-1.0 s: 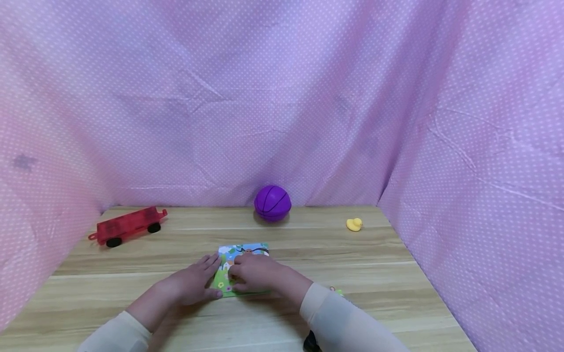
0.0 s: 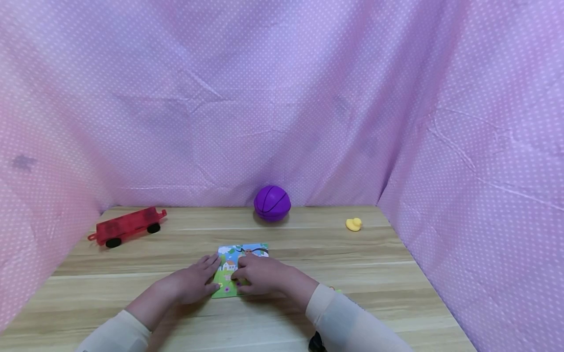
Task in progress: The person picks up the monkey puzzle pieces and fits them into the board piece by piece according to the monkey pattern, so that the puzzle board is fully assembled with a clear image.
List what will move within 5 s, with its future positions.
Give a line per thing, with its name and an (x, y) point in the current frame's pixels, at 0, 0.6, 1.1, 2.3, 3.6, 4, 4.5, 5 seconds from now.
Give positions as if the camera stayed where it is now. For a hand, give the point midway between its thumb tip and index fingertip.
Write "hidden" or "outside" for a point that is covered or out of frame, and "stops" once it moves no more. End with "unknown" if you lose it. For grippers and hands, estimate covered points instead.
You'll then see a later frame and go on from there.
monkey face puzzle piece: hidden (307, 302) (307, 302) (301, 290) (258, 275) (239, 280) stops
right hand: (230, 289) (241, 279) (282, 271) (296, 296) (256, 287) (240, 290) (237, 291) (236, 299)

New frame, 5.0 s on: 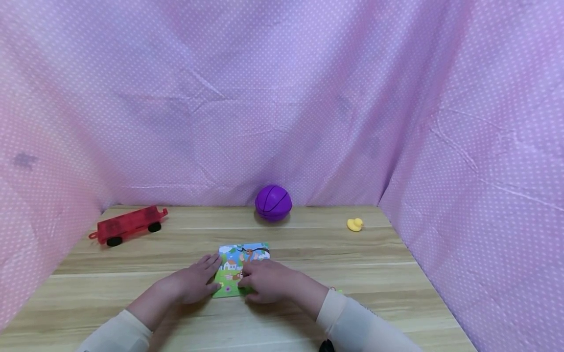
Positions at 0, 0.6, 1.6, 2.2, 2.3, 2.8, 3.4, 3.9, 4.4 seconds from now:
green corner puzzle piece: (336, 300) (336, 300) (336, 300) (330, 292) (328, 290) (315, 284) (281, 275) (261, 276) (258, 278)
right hand: (237, 299) (242, 294) (316, 288) (332, 298) (329, 299) (313, 294) (274, 283) (258, 286) (253, 287)

